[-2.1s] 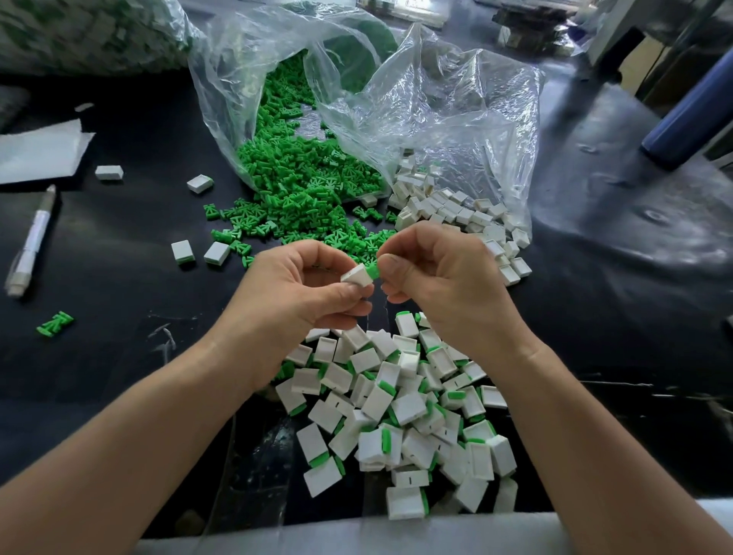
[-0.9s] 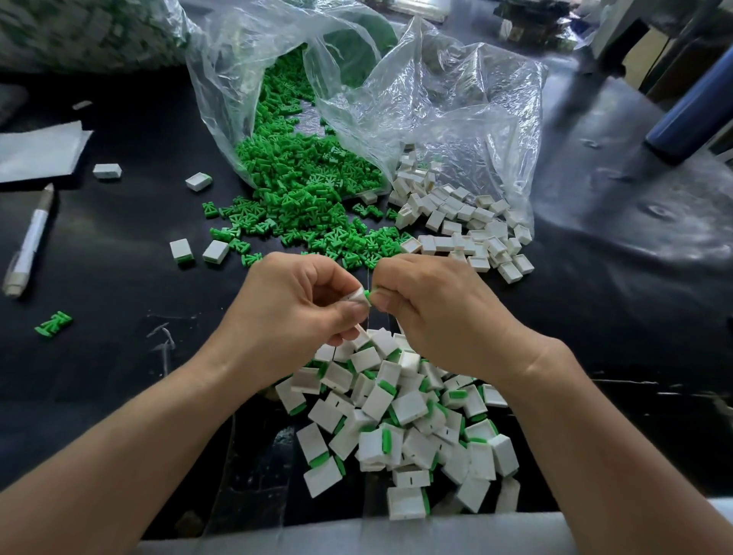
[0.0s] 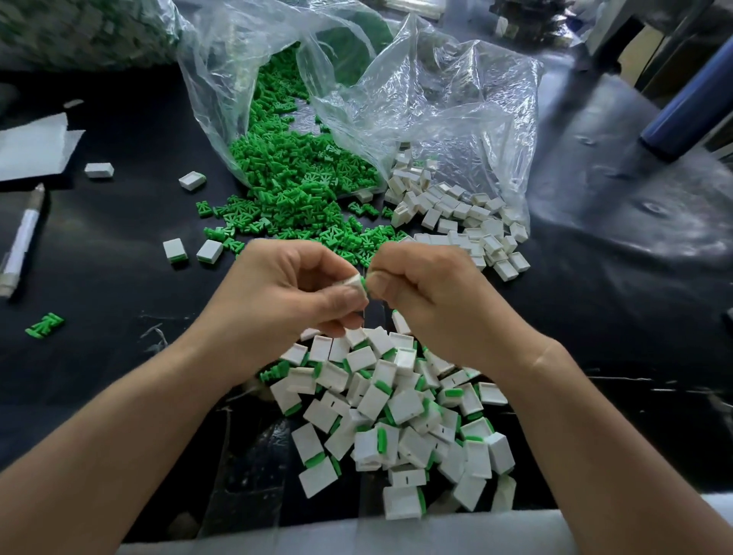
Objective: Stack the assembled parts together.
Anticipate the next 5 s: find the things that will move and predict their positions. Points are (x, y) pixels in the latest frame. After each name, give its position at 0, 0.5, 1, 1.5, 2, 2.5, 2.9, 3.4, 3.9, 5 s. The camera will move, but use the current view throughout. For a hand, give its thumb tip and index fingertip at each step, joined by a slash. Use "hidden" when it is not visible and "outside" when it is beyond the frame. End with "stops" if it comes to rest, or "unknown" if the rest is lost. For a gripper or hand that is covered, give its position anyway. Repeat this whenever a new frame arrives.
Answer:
white plastic housing: (354, 284) (346, 271) (357, 294) (360, 281) (362, 271) hidden hidden hidden (363, 269) hidden
green plastic clip: (364, 285) (358, 272) (366, 297) (372, 282) (370, 265) (369, 265) (367, 265) (366, 265) (369, 264) hidden
left hand: (369, 299)/(366, 292) (360, 287)/(360, 280) (371, 308)/(370, 305) (374, 298)/(376, 293) (374, 281)/(384, 271) (374, 282)/(388, 274) (375, 286)/(392, 273) (368, 283)/(387, 276) (383, 287)/(386, 276) (361, 288)/(388, 276)
right hand: (366, 271)/(378, 293) (358, 264)/(372, 294) (360, 283)/(385, 311) (359, 257)/(380, 303) (375, 234)/(341, 314) (351, 242)/(331, 309) (352, 243)/(318, 297) (366, 238)/(330, 320) (358, 234)/(327, 312) (346, 249)/(315, 278)

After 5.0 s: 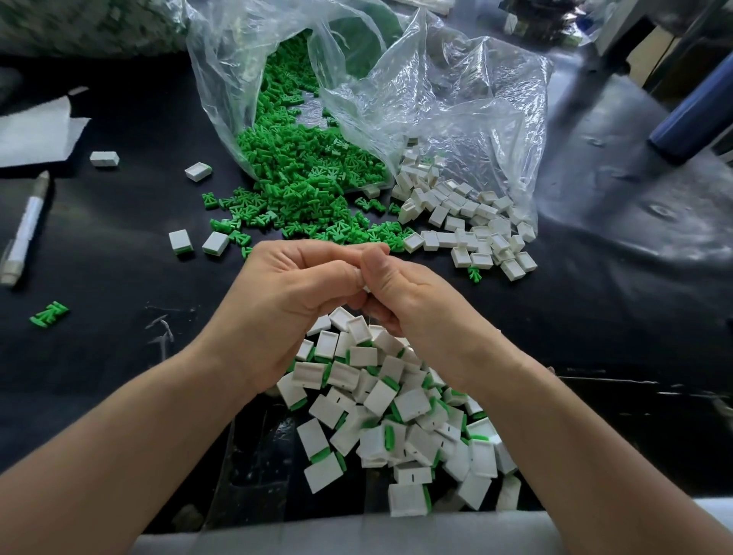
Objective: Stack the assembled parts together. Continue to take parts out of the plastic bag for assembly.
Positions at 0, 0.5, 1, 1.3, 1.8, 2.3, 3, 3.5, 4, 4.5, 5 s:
white plastic housing: hidden hidden (369, 284) (362, 268) hidden hidden hidden hidden hidden hidden hidden
white plastic housing: (413, 241) (413, 241) (413, 241) (413, 241) (413, 241) (400, 234) (357, 266) (367, 273) stops
green plastic clip: hidden hidden hidden hidden hidden hidden hidden (395, 253) (395, 252) (377, 263) (374, 271)
left hand: (371, 284)/(398, 273) (364, 285)/(390, 274) (366, 282)/(395, 274) (360, 264)/(383, 251) (376, 253)/(389, 281) (370, 270)/(373, 240) (365, 267)/(361, 256) (372, 278)/(375, 261) (371, 280)/(373, 268) stops
right hand: (356, 245)/(323, 273) (349, 249)/(320, 271) (365, 234)/(323, 294) (390, 224)/(390, 289) (424, 238)/(411, 197) (391, 240)/(394, 235) (410, 238)/(405, 217) (395, 255)/(396, 245) (381, 254)/(390, 243) (378, 259)/(375, 256) (371, 271)/(367, 269)

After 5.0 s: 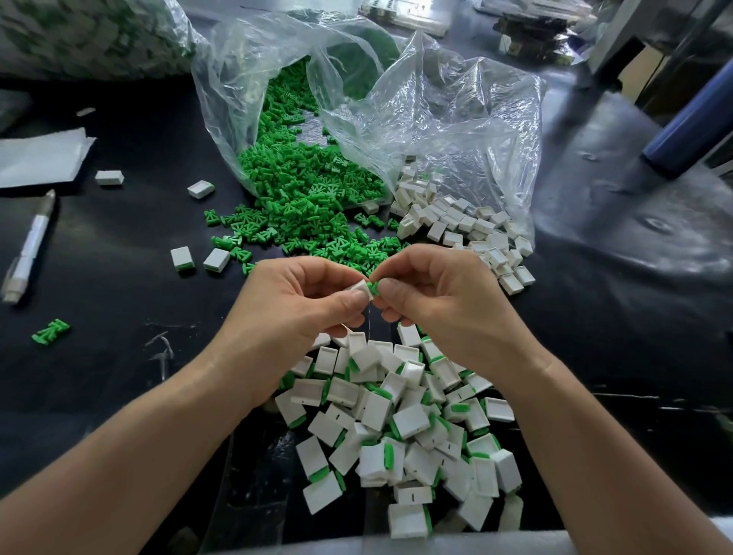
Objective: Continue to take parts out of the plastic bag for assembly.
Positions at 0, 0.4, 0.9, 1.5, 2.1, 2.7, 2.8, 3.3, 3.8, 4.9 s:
green plastic clip: (372, 287) (376, 289) (375, 284) (374, 303) (387, 278) (386, 284) (384, 286) (382, 284) hidden hidden
left hand: (371, 296)/(374, 288) (377, 295)/(379, 286) (375, 295)/(383, 289) (382, 314)/(379, 310) (380, 298)/(391, 289) (382, 296)/(394, 288) (381, 297)/(394, 291) (381, 294)/(397, 279) (395, 304)/(402, 280) (363, 300)/(400, 285)
right hand: (370, 287)/(366, 285) (374, 280)/(371, 285) (374, 276)/(381, 310) (374, 298)/(391, 324) (414, 233)/(374, 299) (388, 247)/(363, 309) (387, 253)/(365, 309) (379, 248)/(326, 308) (378, 260)/(323, 313) (357, 263)/(336, 301)

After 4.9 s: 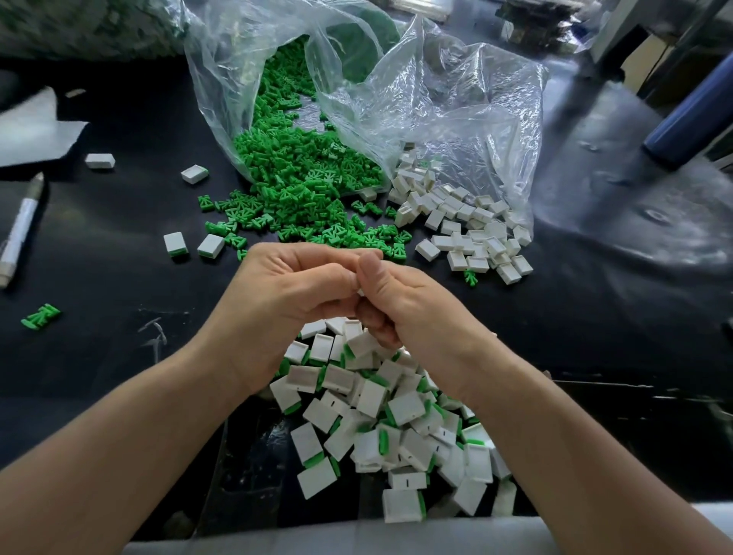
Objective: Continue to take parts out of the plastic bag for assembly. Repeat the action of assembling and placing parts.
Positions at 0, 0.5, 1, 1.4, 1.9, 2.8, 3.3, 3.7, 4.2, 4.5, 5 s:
white plastic housing: hidden (362, 291) (317, 375) (274, 455) stops
white plastic housing: (427, 249) (427, 249) (430, 251) (431, 252) (411, 258) (360, 283) (359, 278) (360, 277) (355, 276) (354, 278) (359, 286)
green plastic clip: hidden hidden hidden hidden hidden (400, 259) (420, 246) (371, 259) (367, 265) (366, 274) (370, 284)
left hand: (359, 286)/(397, 271) (361, 285)/(395, 283) (414, 292)/(394, 305) (370, 259)/(385, 267) (371, 282)/(376, 255) (371, 298)/(378, 280) (369, 288)/(379, 270) (378, 288)/(379, 272) (368, 277)/(371, 269) (365, 282)/(373, 273) (373, 297)/(379, 285)
right hand: (353, 249)/(332, 288) (354, 245)/(338, 308) (419, 236)/(414, 242) (427, 249)/(418, 230) (401, 252)/(413, 246) (393, 260)/(394, 239) (425, 225)/(424, 254) (373, 239)/(364, 251) (373, 252)/(368, 261) (365, 273)/(367, 278) (373, 275)/(380, 298)

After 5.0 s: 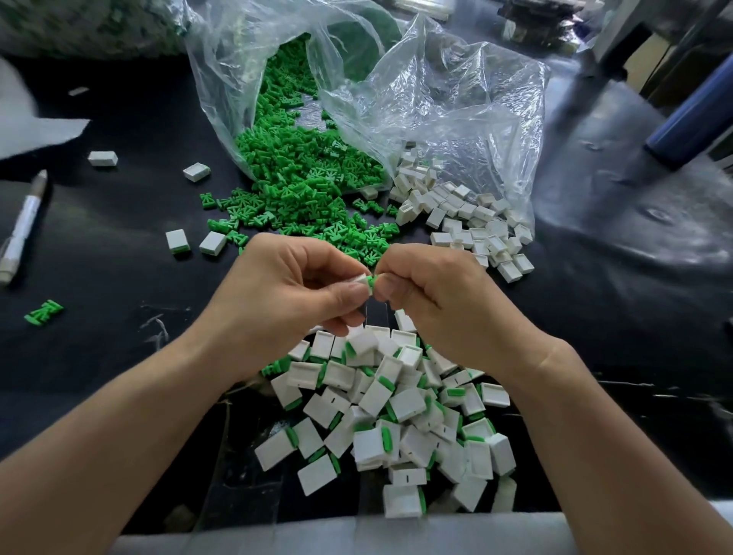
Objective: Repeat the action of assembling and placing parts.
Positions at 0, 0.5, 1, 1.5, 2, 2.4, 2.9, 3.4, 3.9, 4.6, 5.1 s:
white plastic housing: (360, 283) (365, 275) (362, 304) (359, 271) (375, 266) (372, 266) (369, 266) (365, 266) (370, 277) stops
green plastic clip: (371, 281) (373, 275) (369, 307) (366, 271) (384, 263) (377, 269) (373, 271) (373, 261) (372, 264) stops
left hand: (373, 293)/(379, 282) (376, 290)/(386, 279) (378, 313)/(379, 307) (369, 281)/(373, 273) (384, 284)/(391, 267) (377, 282)/(393, 262) (387, 285)/(403, 286) (376, 277)/(389, 270) (369, 271)/(397, 266) (366, 279)/(398, 277) (368, 275)/(401, 274)
right hand: (374, 272)/(380, 295) (375, 261)/(379, 283) (367, 294)/(391, 323) (364, 263)/(376, 295) (395, 219)/(345, 296) (367, 233)/(333, 308) (363, 239)/(329, 298) (370, 231)/(340, 307) (368, 242)/(351, 308) (363, 244)/(331, 292) (365, 232)/(356, 316)

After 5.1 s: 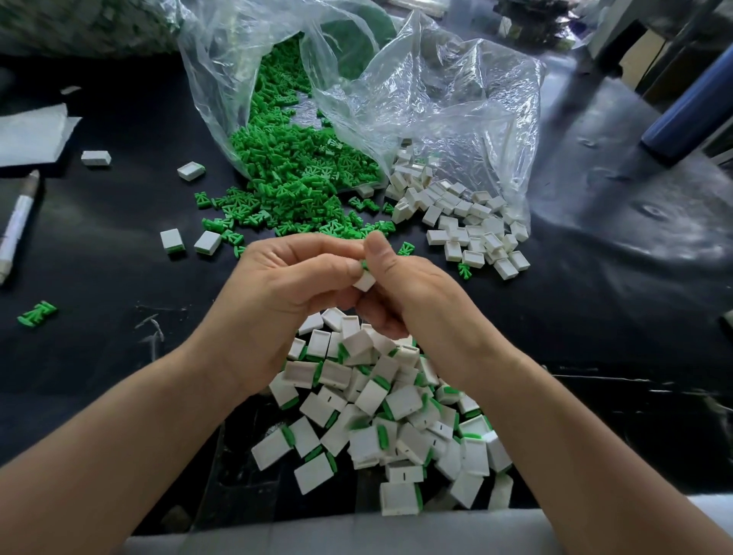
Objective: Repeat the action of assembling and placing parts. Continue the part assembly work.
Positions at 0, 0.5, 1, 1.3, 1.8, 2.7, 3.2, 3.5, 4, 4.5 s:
white plastic housing: (364, 280) (365, 272) (344, 388) stops
white plastic housing: (436, 237) (436, 237) (436, 237) (435, 238) hidden hidden (360, 277) (359, 277) (356, 263) (341, 267)
green plastic clip: (405, 248) (405, 248) (405, 248) (405, 248) (404, 250) (355, 258) (369, 247) (371, 246) (399, 237) (391, 235)
left hand: (364, 273)/(396, 272) (365, 270)/(383, 261) (365, 255)/(388, 266) (365, 260)/(385, 266) (364, 261)/(384, 271) (379, 299)/(381, 250) (361, 287)/(368, 238) (370, 277)/(369, 236) (358, 277)/(353, 258) (359, 276)/(364, 256)
right hand: (360, 230)/(352, 315) (411, 216)/(406, 258) (447, 232)/(439, 205) (433, 245)/(430, 225) (411, 246)/(398, 229) (351, 261)/(347, 252) (355, 248)/(361, 246) (358, 248)/(358, 244) (388, 235)/(385, 227) (381, 245)/(379, 223)

